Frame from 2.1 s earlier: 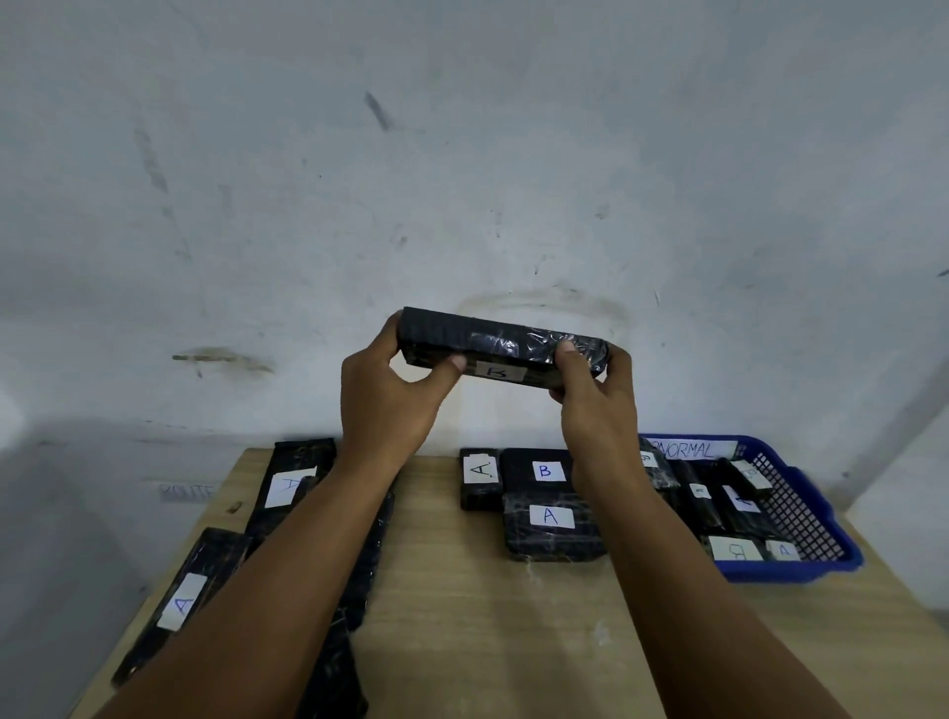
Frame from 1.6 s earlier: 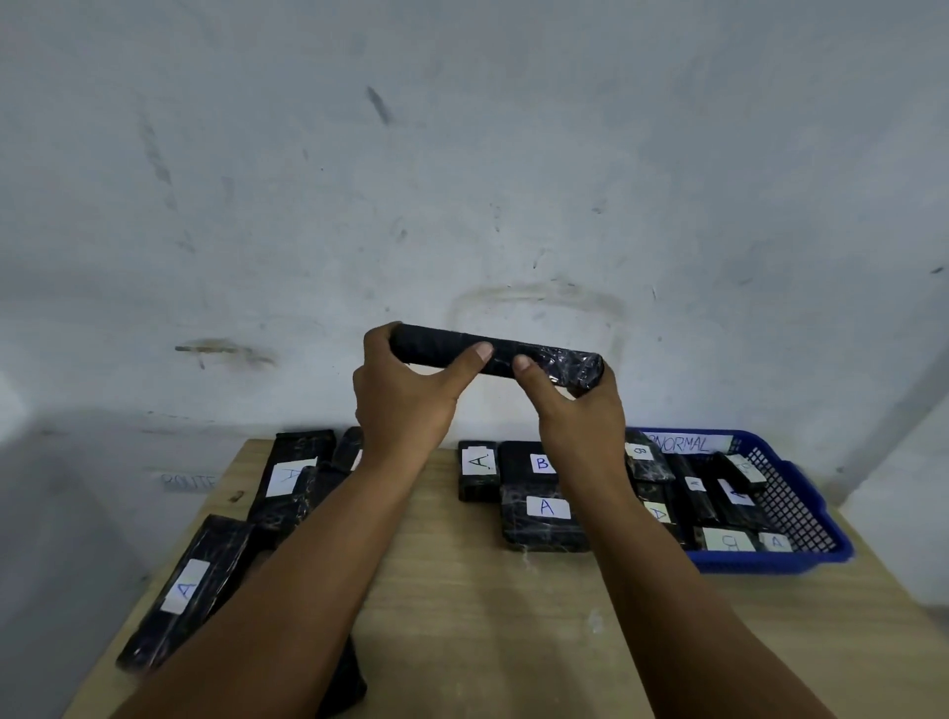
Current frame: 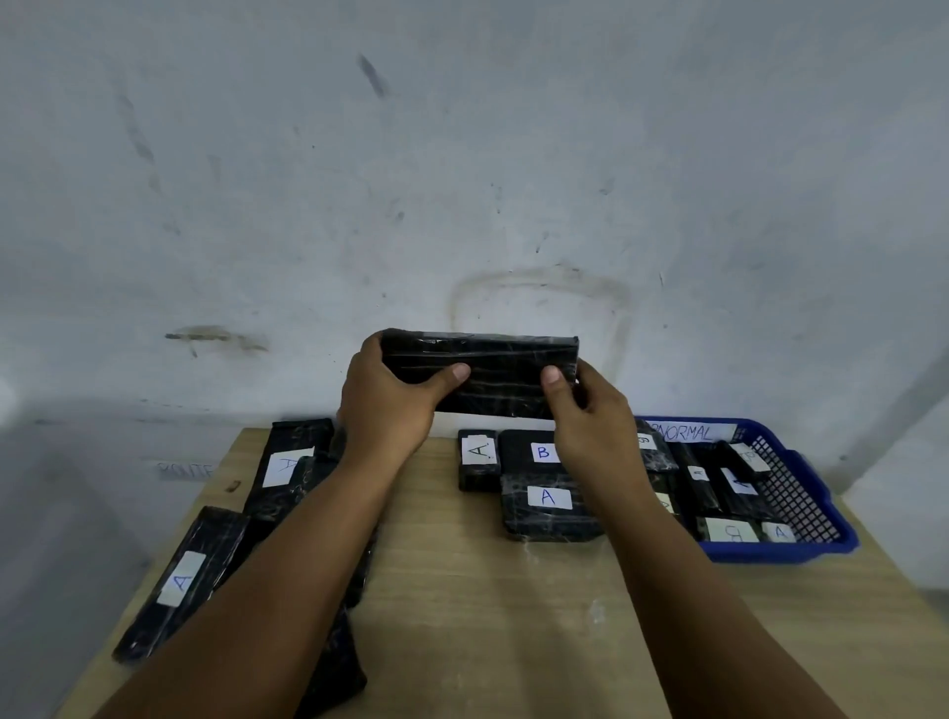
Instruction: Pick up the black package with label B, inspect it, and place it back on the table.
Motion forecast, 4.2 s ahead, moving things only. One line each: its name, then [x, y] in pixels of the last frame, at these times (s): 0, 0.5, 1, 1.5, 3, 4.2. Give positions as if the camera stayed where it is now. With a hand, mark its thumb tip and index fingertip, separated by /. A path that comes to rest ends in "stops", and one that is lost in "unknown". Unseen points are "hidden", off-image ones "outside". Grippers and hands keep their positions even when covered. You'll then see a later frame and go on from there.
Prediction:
black package with label B: [482, 374] [500, 361] [500, 376] [507, 369] [504, 389] [499, 359]
left hand: [474, 361]/[424, 342] [450, 370]/[427, 330] [472, 366]/[411, 351] [462, 377]/[414, 360] [444, 370]/[423, 365] [466, 400]/[451, 399]
right hand: [550, 364]/[540, 366] [575, 348]/[566, 354] [525, 372]/[585, 354] [547, 381]/[595, 349] [555, 373]/[560, 375] [504, 413]/[512, 375]

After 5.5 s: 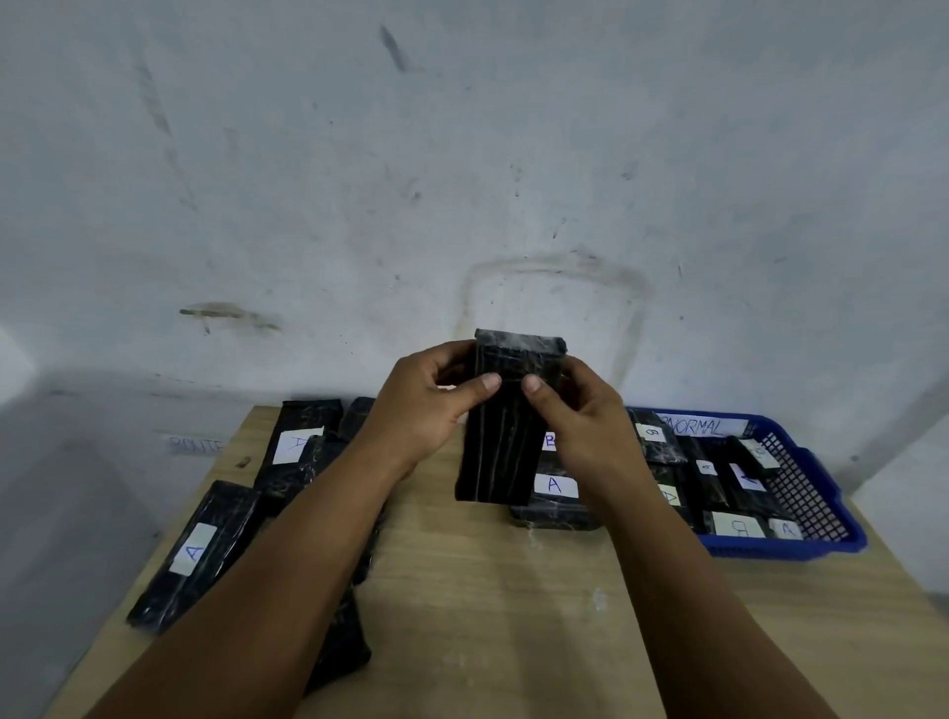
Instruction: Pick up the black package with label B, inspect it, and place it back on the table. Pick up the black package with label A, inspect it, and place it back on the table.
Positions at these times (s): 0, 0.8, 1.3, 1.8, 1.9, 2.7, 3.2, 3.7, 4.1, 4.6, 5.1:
black package with label B: [510, 417] [520, 366] [529, 352] [515, 384] [518, 390] [516, 420] [525, 412] [536, 442] [542, 478] [557, 576] [557, 548]
left hand: [493, 379]/[497, 347] [497, 361]/[490, 328] [516, 409]/[512, 354] [489, 402]/[485, 382] [493, 404]/[496, 388] [493, 371]/[496, 343] [518, 404]/[518, 358] [501, 366]/[495, 357] [503, 429]/[492, 441] [461, 600]/[447, 574] [460, 621]/[449, 584]
right hand: [527, 377]/[524, 354] [539, 366]/[537, 355] [547, 375]/[533, 376] [532, 373]/[523, 375] [535, 379]/[524, 378] [541, 376]/[533, 358] [558, 360]/[548, 357] [560, 398]/[545, 383] [524, 511]/[571, 446] [553, 605]/[556, 545] [561, 577]/[548, 540]

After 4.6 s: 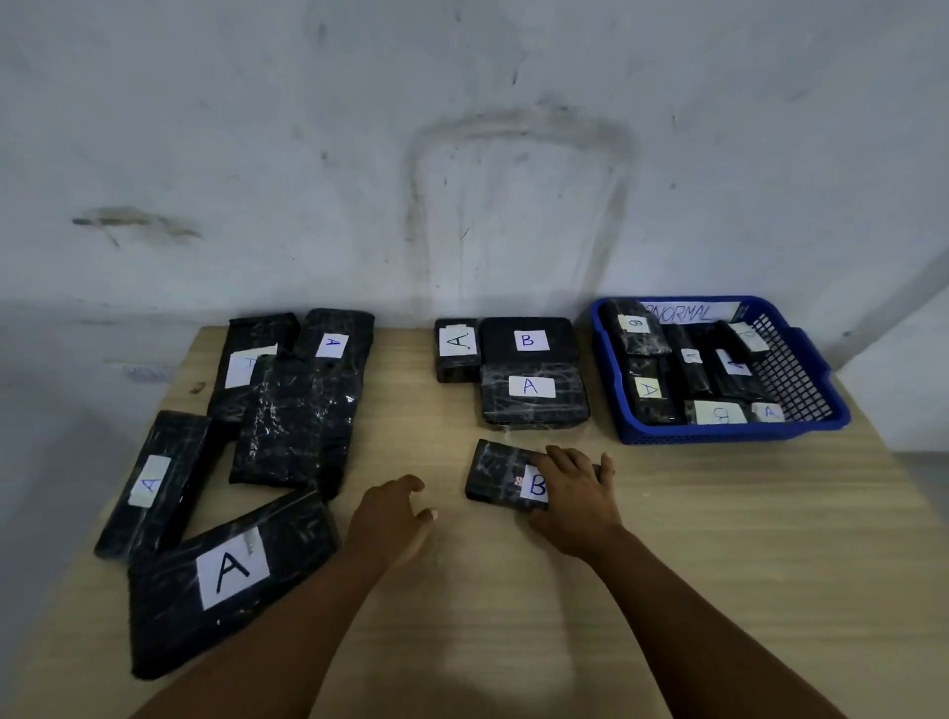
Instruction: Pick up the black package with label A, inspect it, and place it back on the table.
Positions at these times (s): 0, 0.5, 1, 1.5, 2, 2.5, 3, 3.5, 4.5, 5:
black package with label B: [529, 479] [531, 450] [536, 456] stops
large black package with label A: [231, 575] [231, 575] [235, 568] [266, 543] [338, 341] [415, 252] [446, 267] [440, 263] [439, 238] [445, 243]
left hand: [435, 506]/[421, 482] [436, 525]/[425, 491] [215, 573]/[187, 563] [185, 588]/[187, 590] [245, 372]/[235, 358] [326, 284]/[299, 273] [352, 237]/[335, 233] [331, 198]/[352, 262] [365, 231]/[314, 202] [368, 261]/[325, 203]
right hand: [527, 504]/[531, 447] [536, 476]/[524, 441] [378, 548]/[378, 513] [327, 542]/[339, 522] [419, 372]/[436, 360] [496, 277]/[521, 262] [539, 243]/[532, 254] [530, 224]/[528, 228] [502, 226]/[579, 177] [547, 235]/[570, 225]

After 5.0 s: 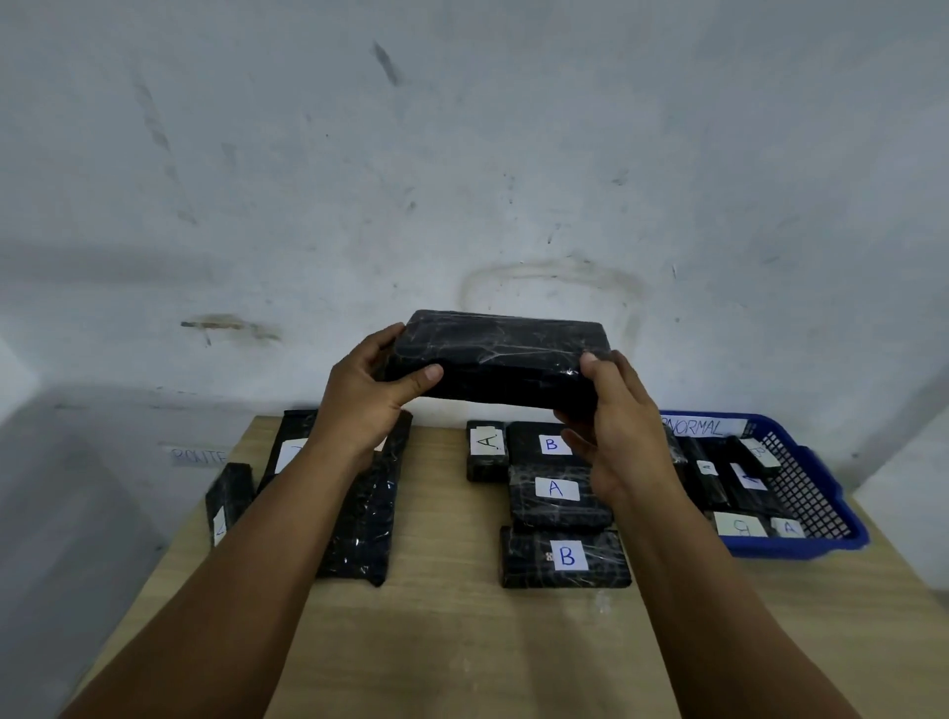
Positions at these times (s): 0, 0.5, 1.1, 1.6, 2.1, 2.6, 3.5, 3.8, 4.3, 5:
large black package with label A: [500, 359] [494, 374] [484, 386] [493, 394] [490, 397] [484, 382] [500, 357] [503, 356] [496, 368] [489, 392]
left hand: [444, 370]/[410, 326] [425, 384]/[402, 358] [463, 395]/[410, 358] [424, 373]/[400, 354] [426, 368]/[417, 342] [432, 377]/[407, 372] [450, 370]/[406, 348] [425, 362]/[397, 355] [462, 402]/[409, 347] [413, 354]/[418, 347]
right hand: [582, 358]/[597, 350] [556, 385]/[551, 391] [518, 403]/[532, 393] [552, 375]/[565, 365] [565, 364]/[551, 377] [535, 379]/[580, 343] [585, 371]/[602, 352] [569, 376]/[568, 378] [538, 387]/[553, 386] [546, 381]/[551, 367]

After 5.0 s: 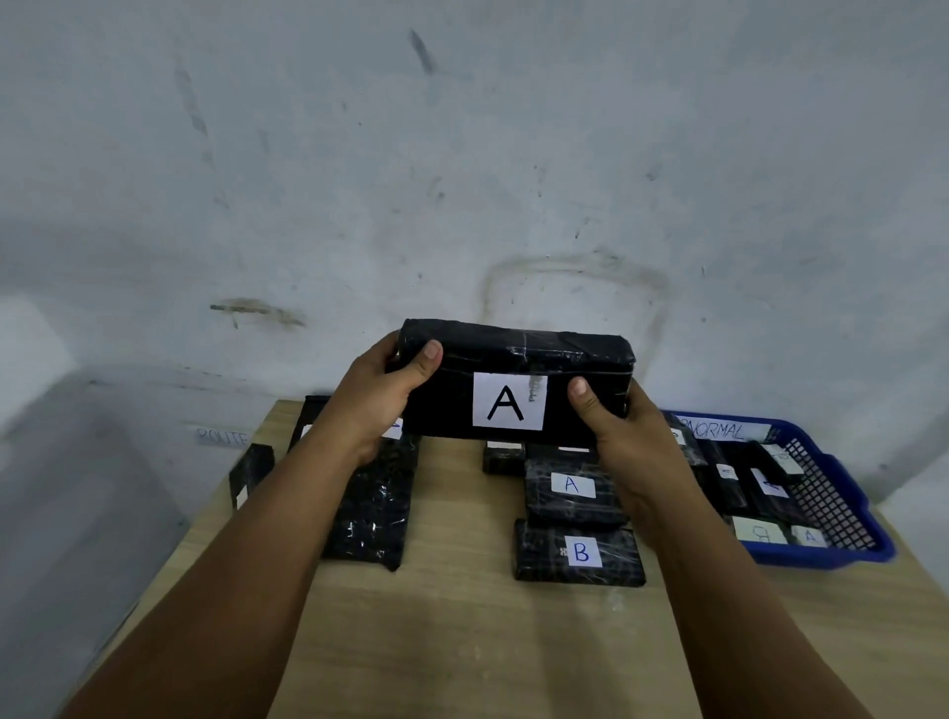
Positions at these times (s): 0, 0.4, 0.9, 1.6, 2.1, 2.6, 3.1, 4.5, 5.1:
large black package with label A: [515, 384] [527, 399] [549, 342] [542, 360] [524, 385] [517, 403] [530, 378] [501, 403] [507, 422]
left hand: [441, 343]/[445, 336] [455, 374]/[455, 355] [438, 373]/[470, 378] [497, 405]/[500, 398] [488, 375]/[489, 366] [499, 341]/[496, 328] [512, 352]/[513, 344] [482, 370]/[478, 381] [490, 371]/[486, 355]
right hand: [574, 376]/[577, 362] [594, 368]/[593, 364] [558, 383]/[596, 344] [569, 370]/[564, 354] [556, 364]/[555, 352] [538, 373]/[549, 341] [550, 372]/[549, 362] [531, 416]/[521, 410] [532, 394]/[529, 375]

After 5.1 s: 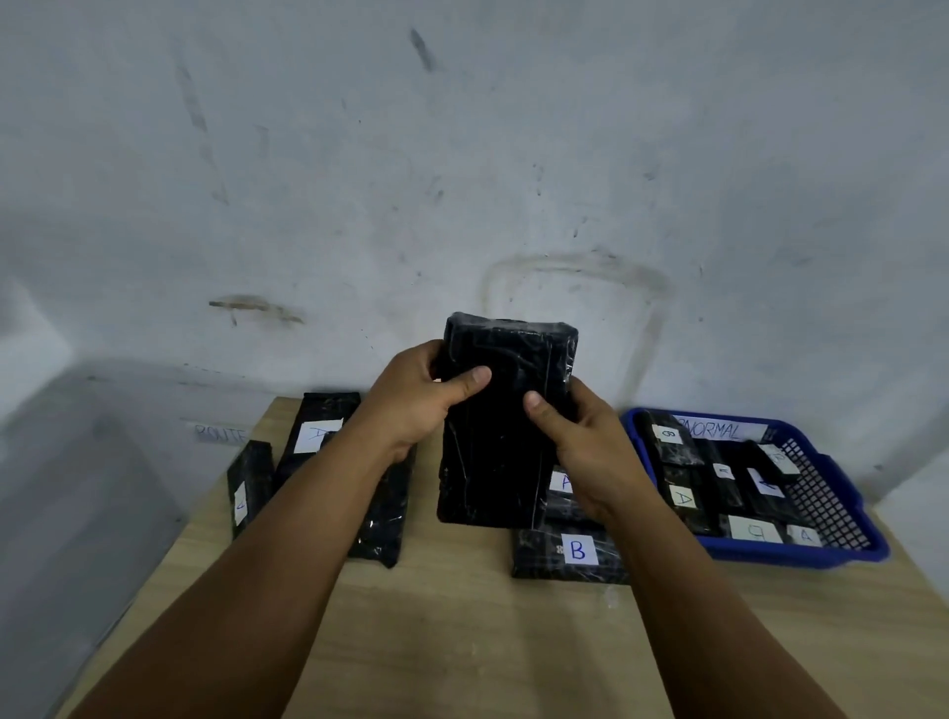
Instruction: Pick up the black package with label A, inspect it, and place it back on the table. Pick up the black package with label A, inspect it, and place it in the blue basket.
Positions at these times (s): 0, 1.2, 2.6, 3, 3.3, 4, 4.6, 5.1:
large black package with label A: [504, 420] [495, 389] [488, 469] [481, 528] [474, 577] [470, 545] [477, 514] [472, 512]
wide black taped package: [383, 514] [383, 514] [383, 514] [383, 514] [383, 514] [383, 514] [318, 438] [355, 413]
left hand: [488, 369]/[484, 352] [443, 325]/[459, 377] [429, 446]/[426, 455] [411, 463]/[412, 489] [388, 557]/[379, 552] [365, 631]/[360, 596] [356, 524]/[304, 487] [357, 465]/[346, 457]
right hand: [529, 391]/[526, 372] [520, 436]/[536, 378] [496, 523]/[524, 413] [469, 576]/[501, 476] [437, 595]/[503, 544] [434, 572]/[459, 531] [440, 530]/[476, 503] [439, 491]/[469, 463]

